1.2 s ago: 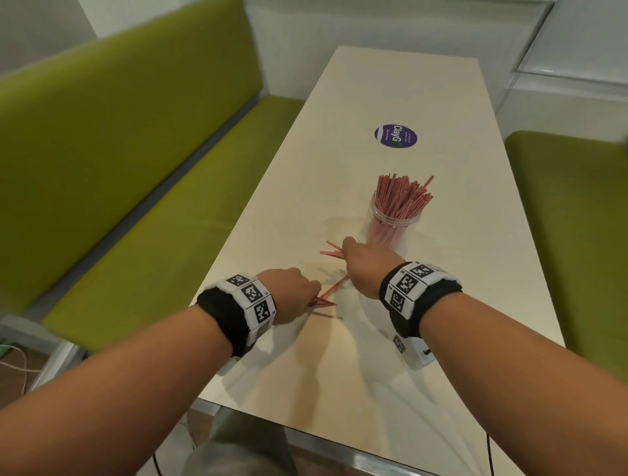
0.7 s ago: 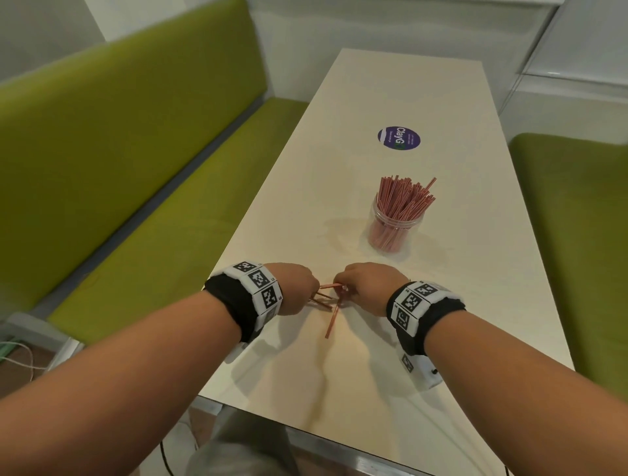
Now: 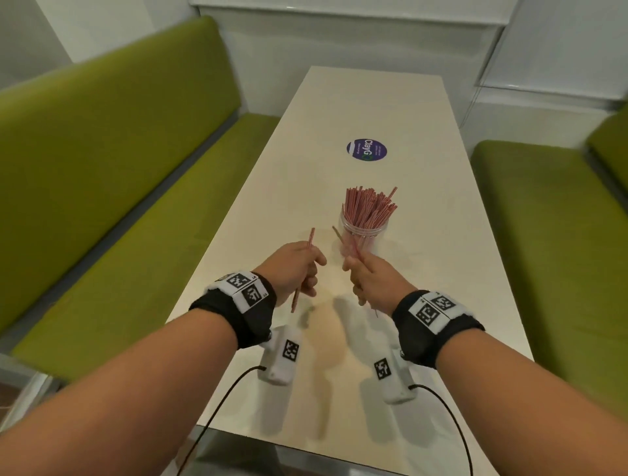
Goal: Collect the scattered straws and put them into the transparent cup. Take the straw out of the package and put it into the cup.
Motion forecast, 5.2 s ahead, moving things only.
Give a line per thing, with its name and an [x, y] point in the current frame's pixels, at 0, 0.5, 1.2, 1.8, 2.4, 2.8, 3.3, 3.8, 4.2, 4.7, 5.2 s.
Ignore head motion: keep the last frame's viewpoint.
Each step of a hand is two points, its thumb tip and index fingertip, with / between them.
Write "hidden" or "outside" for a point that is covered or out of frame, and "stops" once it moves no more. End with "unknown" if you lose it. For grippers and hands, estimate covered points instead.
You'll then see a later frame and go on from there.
bunch of loose red straws: [357, 257] [369, 265] [374, 215] [380, 175] [366, 202] hidden hidden hidden hidden hidden hidden
bundle of red striped straws: hidden hidden [204, 300] hidden hidden hidden hidden hidden [189, 341] [286, 317] [363, 274]
clear plastic straw wrapper: hidden hidden [204, 300] hidden hidden hidden hidden hidden [192, 339] [288, 313] [362, 271]
left hand: [315, 254]/[325, 263] [371, 225]/[385, 231] [352, 219]/[384, 232] [364, 234]/[348, 205] [363, 231]/[355, 209] [362, 228]/[358, 203] [359, 233]/[347, 200] [331, 236]/[323, 216] [210, 329]/[184, 332] [293, 320]/[289, 323] [350, 294]/[350, 319]
right hand: [347, 259]/[343, 270] [355, 249]/[346, 251] [365, 191]/[352, 209] [372, 162]/[361, 162] [373, 164]/[357, 165] [345, 186]/[351, 174] [353, 187]/[361, 168] [376, 212]/[402, 195] [328, 301]/[333, 292] [299, 306]/[295, 316] [351, 260]/[321, 283]

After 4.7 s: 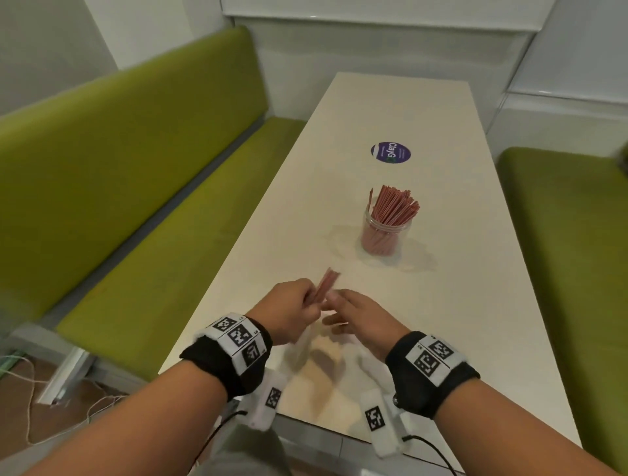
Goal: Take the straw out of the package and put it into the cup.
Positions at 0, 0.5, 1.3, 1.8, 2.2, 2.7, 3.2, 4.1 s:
bundle of red striped straws: [316, 296] [391, 258] [347, 244] [314, 239] [361, 218] [351, 163] [387, 169] hidden
clear plastic straw wrapper: [316, 296] [387, 259] [358, 259] [364, 295] [370, 289] [377, 282] stops
left hand: [318, 306]/[314, 308] [374, 283]/[374, 306] [324, 213]/[342, 226] [303, 206]/[314, 217] [357, 197]/[365, 211] [343, 147]/[352, 158] [395, 167]/[402, 171] [403, 206]/[400, 180]
right hand: [325, 293]/[319, 303] [376, 250]/[348, 271] [373, 275]/[367, 277] [390, 293]/[387, 289] [356, 261]/[358, 263] [396, 242]/[422, 232] [366, 225]/[394, 203] [375, 227]/[394, 201]

